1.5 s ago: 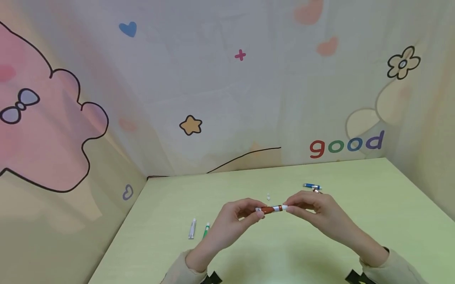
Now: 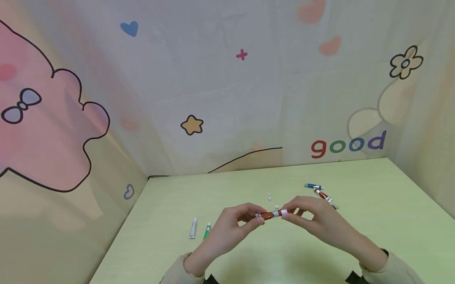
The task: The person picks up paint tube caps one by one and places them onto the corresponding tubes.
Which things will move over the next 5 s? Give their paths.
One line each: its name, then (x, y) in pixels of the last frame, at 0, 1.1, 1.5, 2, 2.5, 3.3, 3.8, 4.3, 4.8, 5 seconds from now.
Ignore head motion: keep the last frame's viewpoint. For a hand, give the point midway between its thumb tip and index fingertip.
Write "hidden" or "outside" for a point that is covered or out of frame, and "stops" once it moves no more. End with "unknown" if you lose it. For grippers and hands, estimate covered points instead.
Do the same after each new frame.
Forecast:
brown paint tube: (272, 215) (274, 221) (270, 225) (256, 225) (250, 227) (240, 236) (238, 237) (236, 237) stops
left hand: (266, 212) (269, 220) (268, 224) (258, 230) (251, 234) (240, 243) (238, 242) (237, 241) (237, 238) (236, 237)
right hand: (282, 211) (285, 216) (275, 209) (257, 209) (250, 209) (239, 219) (236, 220) stops

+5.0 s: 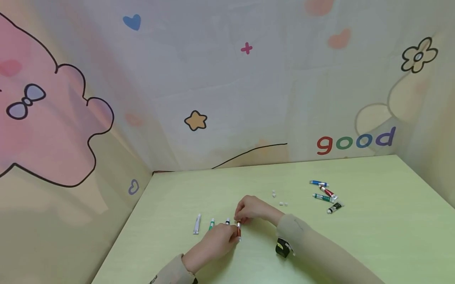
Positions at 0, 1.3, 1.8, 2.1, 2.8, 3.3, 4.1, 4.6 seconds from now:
left hand: (240, 233) (245, 225) (260, 213) (272, 197) (274, 179) (274, 186) stops
right hand: (238, 213) (261, 197) (299, 181) (309, 177) (317, 188) (316, 194) stops

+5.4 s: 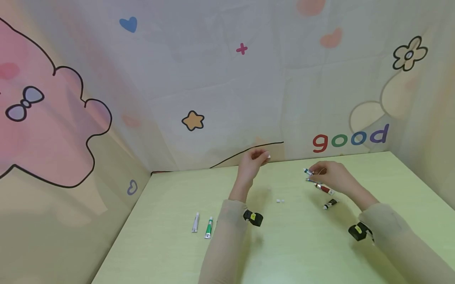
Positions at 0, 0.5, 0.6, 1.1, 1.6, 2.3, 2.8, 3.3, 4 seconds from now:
dark teal-green paint tube: (310, 173) (306, 160) (304, 159) (297, 161) (295, 160) (295, 162) (292, 172) (295, 176) (296, 186)
small white tube cap: (269, 157) (273, 144) (275, 143) (282, 147) (288, 151) (288, 156) (287, 165) (284, 169) (284, 181)
left hand: (268, 152) (271, 140) (272, 140) (279, 143) (283, 146) (284, 152) (282, 161) (278, 166) (284, 181)
right hand: (306, 173) (302, 162) (301, 162) (294, 164) (292, 164) (292, 166) (291, 173) (291, 178) (290, 186)

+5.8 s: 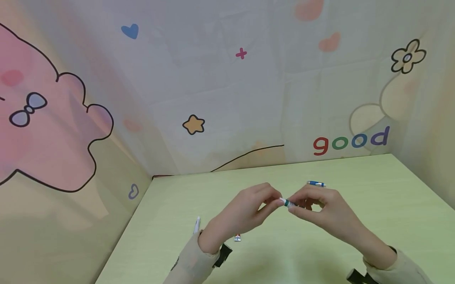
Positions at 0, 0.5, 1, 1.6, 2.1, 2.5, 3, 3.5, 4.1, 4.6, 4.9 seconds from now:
dark teal-green paint tube: (290, 204) (290, 208) (291, 209) (283, 208) (282, 209) (280, 209) (276, 202) (275, 206) (268, 206) (256, 216) (252, 218)
small white tube cap: (282, 200) (282, 205) (278, 205) (275, 206) (274, 207) (273, 206) (265, 197) (266, 197) (264, 193) (255, 204) (252, 208)
left hand: (280, 201) (281, 204) (278, 204) (275, 206) (275, 206) (273, 205) (266, 197) (267, 196) (264, 191) (256, 198) (253, 201)
right hand: (288, 203) (289, 205) (284, 207) (280, 207) (280, 206) (280, 205) (284, 204) (281, 206) (271, 207) (258, 213) (255, 216)

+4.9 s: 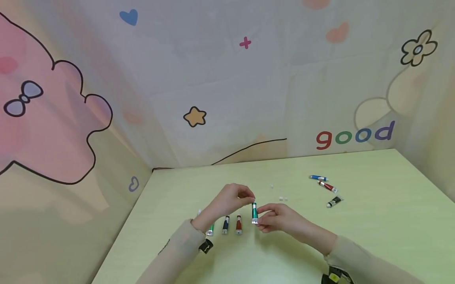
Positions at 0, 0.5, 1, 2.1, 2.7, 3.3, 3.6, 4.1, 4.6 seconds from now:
dark teal-green paint tube: (255, 213) (252, 217) (251, 222) (253, 224) stops
small white tube cap: (254, 203) (250, 208) (251, 213) stops
left hand: (255, 196) (252, 201) (252, 206) (254, 207) (260, 190) (282, 173) (280, 170) (277, 178) (273, 183)
right hand: (257, 211) (254, 215) (253, 218) (255, 219) (277, 195) (318, 170) (325, 175) (326, 184) (323, 185)

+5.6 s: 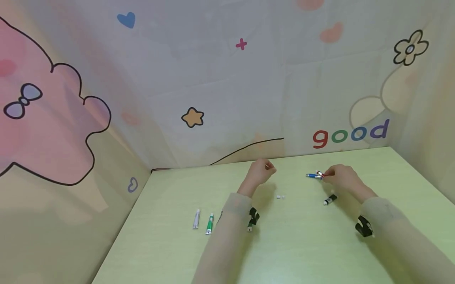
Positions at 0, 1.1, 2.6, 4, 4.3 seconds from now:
red paint tube: (321, 175) (304, 146) (287, 186) (289, 192) (284, 196)
small white tube cap: hidden (272, 155) (270, 186) (274, 191) (272, 194)
left hand: (274, 168) (274, 157) (273, 186) (274, 193) (273, 194)
right hand: (320, 176) (302, 153) (285, 186) (288, 190) (283, 192)

